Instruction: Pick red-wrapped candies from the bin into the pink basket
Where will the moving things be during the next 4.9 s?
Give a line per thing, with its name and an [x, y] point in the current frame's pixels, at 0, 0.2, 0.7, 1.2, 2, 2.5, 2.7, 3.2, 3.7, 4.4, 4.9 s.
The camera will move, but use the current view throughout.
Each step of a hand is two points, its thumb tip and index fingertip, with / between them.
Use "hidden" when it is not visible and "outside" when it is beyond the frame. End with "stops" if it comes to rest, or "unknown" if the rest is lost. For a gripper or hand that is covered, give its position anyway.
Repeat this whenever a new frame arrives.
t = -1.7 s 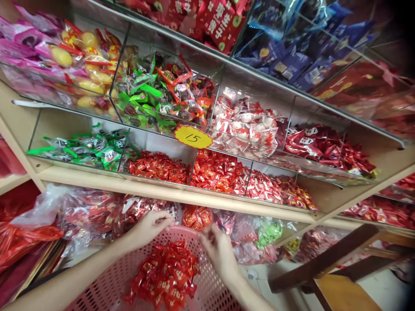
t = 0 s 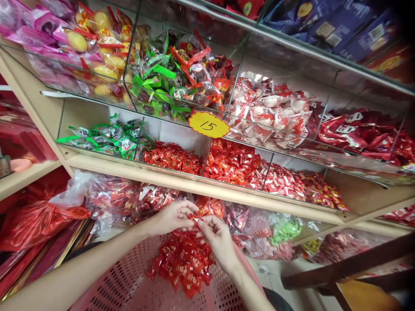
pink perforated plastic basket: [169, 281] [168, 281] [166, 285] [162, 297] [165, 286] [173, 273] [174, 270] [174, 271] [167, 276] [171, 277] [169, 280]
red-wrapped candy: hidden hidden hidden hidden hidden hidden [244, 176] [242, 178] [196, 215] stops
left hand: [196, 225]/[198, 214] [195, 219]/[195, 215] [192, 212]/[191, 217] [192, 222]/[194, 226] [186, 209]/[189, 207] [186, 207]/[189, 205] [188, 209]/[190, 206] [192, 207]/[193, 209] [193, 225]/[197, 215] [194, 214]/[191, 217] [193, 212]/[192, 216]
right hand: [200, 222]/[199, 223] [200, 223]/[199, 225] [197, 226]/[198, 233] [195, 234]/[192, 236] [170, 244]/[172, 245] [244, 179]/[244, 181] [246, 180]/[245, 180] [244, 180]/[240, 181] [207, 220]/[202, 212] [206, 220]/[204, 221] [206, 218]/[203, 223]

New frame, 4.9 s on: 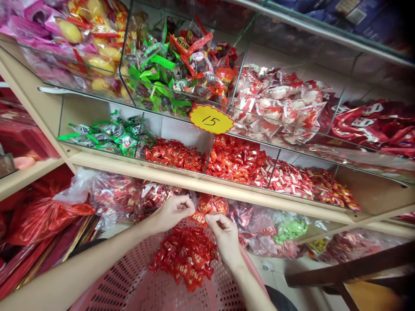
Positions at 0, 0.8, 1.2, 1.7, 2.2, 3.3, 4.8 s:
pink perforated plastic basket: [170, 278] [166, 284] [176, 265] [177, 257] [175, 263] [170, 277] [169, 275]
red-wrapped candy: [200, 214] [187, 244] hidden hidden hidden hidden hidden
red-wrapped candy: hidden hidden hidden [220, 158] [233, 171] [203, 245] hidden
left hand: [195, 210]/[194, 214] [185, 220]/[184, 219] [184, 219]/[187, 215] [184, 221]/[187, 215] unknown
right hand: [208, 216]/[205, 222] [190, 247]/[191, 253] [205, 214]/[206, 220] [218, 161]/[218, 155] [234, 174]/[232, 175] [207, 245]/[207, 253] [201, 230]/[200, 225]

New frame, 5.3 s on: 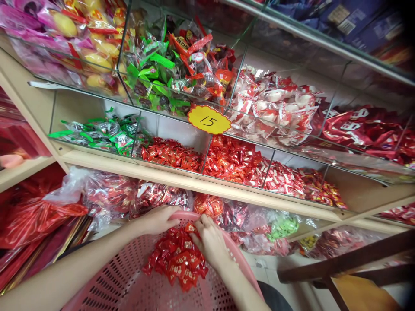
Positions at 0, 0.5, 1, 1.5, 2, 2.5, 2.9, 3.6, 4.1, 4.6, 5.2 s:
pink perforated plastic basket: [168, 271] [169, 267] [170, 264] [173, 262] [172, 262] [169, 269] [165, 272] [169, 269] [168, 267] [168, 267] [168, 271]
red-wrapped candy: hidden hidden [256, 170] [252, 173] [260, 170] [207, 224] [192, 215] [195, 215] stops
right hand: [194, 233]/[194, 232] [214, 196]/[212, 193] [253, 172]/[254, 164] [251, 176]/[252, 175] [262, 171]/[258, 171] [210, 221]/[209, 226] [198, 217]/[196, 221] [202, 219]/[200, 217] [201, 224]/[200, 217] [201, 222]/[198, 222] [204, 224]/[198, 220]

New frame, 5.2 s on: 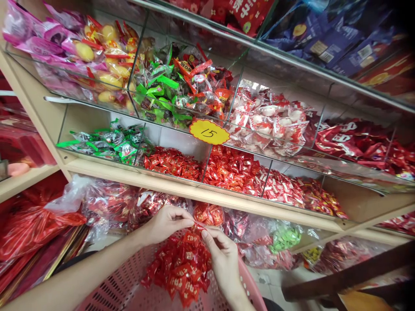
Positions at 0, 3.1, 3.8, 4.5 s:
pink perforated plastic basket: [169, 283] [186, 236] [182, 245] [185, 251]
red-wrapped candy: hidden hidden [254, 170] [209, 195]
left hand: [193, 222]/[195, 225] [176, 187]/[175, 188] [174, 192]/[172, 186] [209, 194]/[203, 199]

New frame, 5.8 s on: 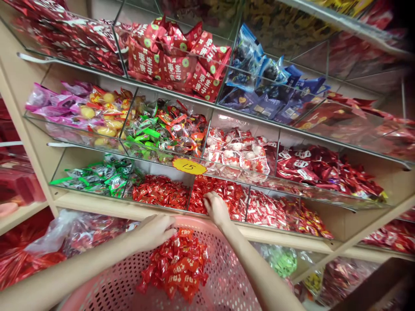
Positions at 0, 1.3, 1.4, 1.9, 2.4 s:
red-wrapped candy: [206, 200] [194, 221] [193, 221] [193, 227] [190, 223]
left hand: [175, 229]/[169, 235] [191, 222]/[185, 226] [191, 221]/[184, 225] [189, 228]/[185, 236] [189, 224]/[187, 233]
right hand: [206, 199]/[202, 199] [202, 218]/[201, 221] [202, 219]/[202, 222] [192, 233]/[191, 227] [196, 224]/[193, 223]

